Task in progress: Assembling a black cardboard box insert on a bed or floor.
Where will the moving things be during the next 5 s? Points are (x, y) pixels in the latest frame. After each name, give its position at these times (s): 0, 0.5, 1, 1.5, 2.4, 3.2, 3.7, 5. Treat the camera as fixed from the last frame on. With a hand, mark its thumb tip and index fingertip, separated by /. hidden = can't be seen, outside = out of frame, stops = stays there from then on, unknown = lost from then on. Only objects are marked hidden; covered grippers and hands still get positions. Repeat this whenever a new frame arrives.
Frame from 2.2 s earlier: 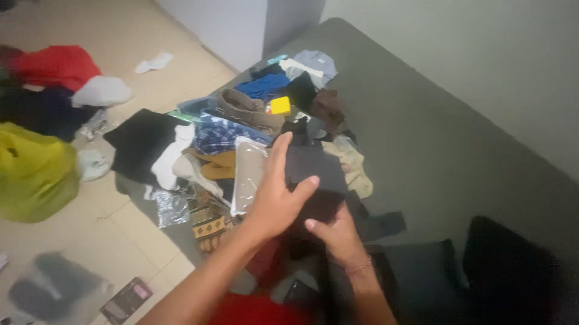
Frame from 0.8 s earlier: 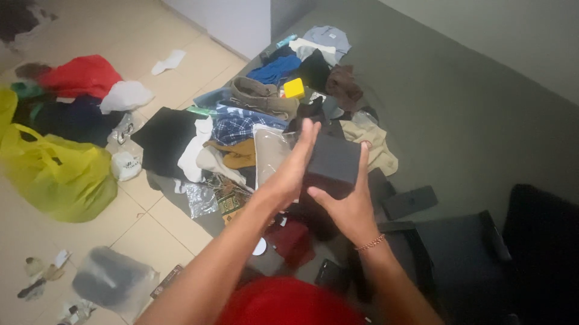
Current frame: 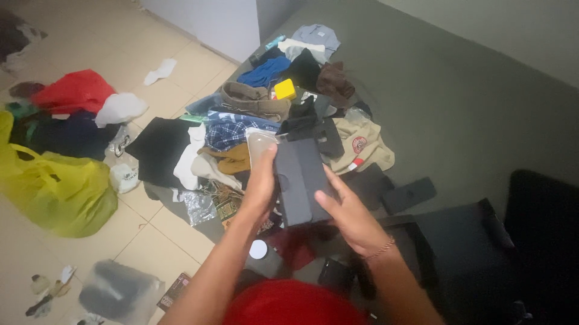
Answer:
small black cardboard box: (301, 181) (303, 177) (312, 171) (314, 175) (311, 175) (306, 169) stops
left hand: (270, 147)/(290, 151) (295, 174)/(282, 150) (278, 168)/(287, 176) (293, 177)/(300, 182) (297, 182)/(298, 178) (266, 173)/(275, 175) (264, 170)/(274, 172) (288, 178)/(252, 151)
right hand: (320, 191)/(319, 168) (317, 189)/(332, 165) (334, 179)/(342, 163) (308, 194)/(335, 160) (316, 174)/(340, 151) (328, 172)/(353, 140) (365, 159)/(361, 155) (346, 162)/(362, 138)

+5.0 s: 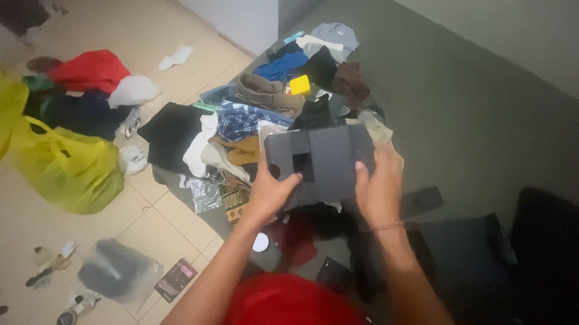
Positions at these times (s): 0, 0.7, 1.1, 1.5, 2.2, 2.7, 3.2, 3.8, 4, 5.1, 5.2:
small black cardboard box: (318, 166) (306, 165) (312, 167) (314, 169) (317, 158) (306, 166) (318, 174) (311, 169) (314, 172) (315, 162) (312, 162)
left hand: (299, 177)/(264, 147) (276, 168)/(265, 154) (280, 164)/(269, 152) (276, 169)/(281, 164) (302, 178)/(279, 160) (305, 184)/(272, 157) (305, 189)/(278, 163) (288, 180)/(270, 157) (301, 182)/(277, 155) (304, 134)/(269, 124) (307, 142)/(273, 126)
right hand: (360, 164)/(377, 142) (308, 214)/(307, 209) (302, 226)/(305, 221) (291, 220)/(296, 202) (301, 194)/(301, 187) (310, 144)/(306, 119) (319, 132)/(322, 127) (359, 150)/(343, 152) (337, 157)/(334, 149) (320, 163)/(328, 139) (318, 164)/(333, 135)

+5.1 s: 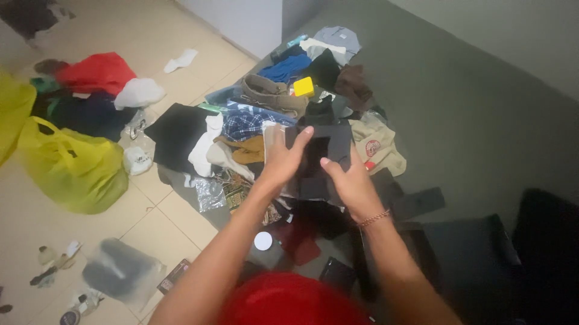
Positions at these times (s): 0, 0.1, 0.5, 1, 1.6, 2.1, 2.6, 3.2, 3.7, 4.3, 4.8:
small black cardboard box: (318, 161) (315, 161) (315, 165) (310, 166) (314, 168) (317, 184) (314, 188) (311, 182) (314, 179) stops
left hand: (308, 133)/(272, 123) (310, 141)/(277, 126) (312, 150)/(296, 128) (306, 145)/(290, 137) (311, 148)/(298, 131) (303, 150)/(304, 151) (304, 148)/(307, 158) (304, 148)/(299, 151) (307, 147)/(305, 153) (309, 149)/(310, 155) (316, 147)/(303, 149)
right hand: (324, 161)/(331, 139) (322, 162)/(336, 134) (311, 165)/(342, 134) (322, 173)/(337, 143) (336, 171)/(340, 152) (368, 165)/(336, 164) (342, 171)/(327, 169) (325, 183)/(320, 167) (323, 180)/(322, 163) (319, 179)/(321, 164) (323, 177)/(325, 160)

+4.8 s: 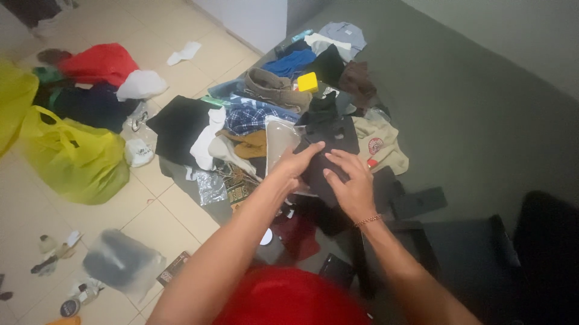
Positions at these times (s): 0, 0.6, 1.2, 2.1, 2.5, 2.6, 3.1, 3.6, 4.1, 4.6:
small black cardboard box: (321, 173) (320, 173) (321, 173) (326, 175) (330, 172) (333, 168) (346, 168) (331, 160) (303, 162) (339, 226)
left hand: (321, 142)/(308, 145) (315, 145)/(308, 154) (317, 145)/(309, 154) (323, 160)/(310, 146) (322, 158)/(311, 146) (320, 157)/(316, 143) (328, 163)/(326, 144) (340, 176)/(329, 155) (335, 179)/(329, 163) (331, 225)/(336, 210)
right hand: (327, 173)/(329, 156) (324, 171)/(324, 157) (321, 182)/(324, 160) (345, 173)/(346, 156) (336, 173)/(343, 154) (329, 171)/(346, 150) (347, 163)/(365, 148) (367, 162)/(334, 157) (367, 173)/(344, 163) (376, 229)/(380, 227)

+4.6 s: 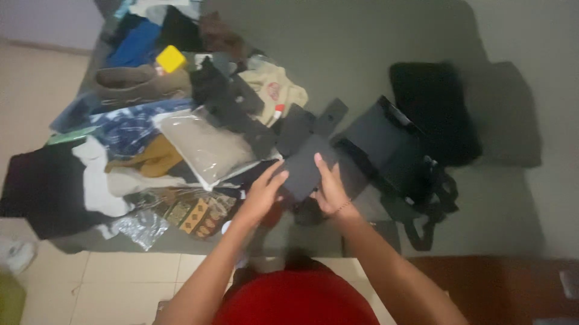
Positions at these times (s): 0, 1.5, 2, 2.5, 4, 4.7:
small black cardboard box: (306, 168) (343, 163) stops
black die-cut cardboard sheet with long flaps: (294, 129) (294, 129) (294, 129) (301, 121) (351, 134) (324, 122)
left hand: (286, 176)/(281, 162) (276, 234)/(276, 234) (277, 170)/(279, 174) (275, 160)/(277, 164) (321, 163)/(312, 149) (277, 141)/(270, 143)
right hand: (322, 155)/(321, 152) (340, 177)/(340, 174) (325, 155)/(322, 158) (290, 154)/(286, 154) (330, 154)/(335, 145) (349, 92)/(350, 81)

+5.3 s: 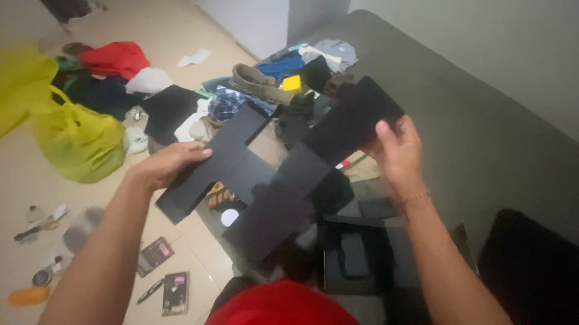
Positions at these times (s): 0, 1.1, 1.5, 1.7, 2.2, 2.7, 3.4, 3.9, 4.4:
black die-cut cardboard sheet with long flaps: (276, 181) (294, 140) (316, 134) (313, 139) (305, 141) (304, 143) (318, 144) (291, 177) (297, 198)
left hand: (210, 148)/(215, 151) (257, 161)/(256, 168) (241, 141)/(254, 161) (246, 140)/(264, 168) (272, 158)/(259, 179) (251, 150)/(255, 155) (272, 149)/(280, 149) (272, 156)/(283, 150) (281, 186)/(296, 165)
right hand: (378, 121)/(379, 110) (393, 137)/(378, 129) (400, 128)/(376, 129) (364, 145)/(350, 155) (356, 151)/(341, 162) (354, 153)/(359, 186) (376, 148)/(352, 147) (370, 171)/(342, 162) (349, 170)/(340, 155)

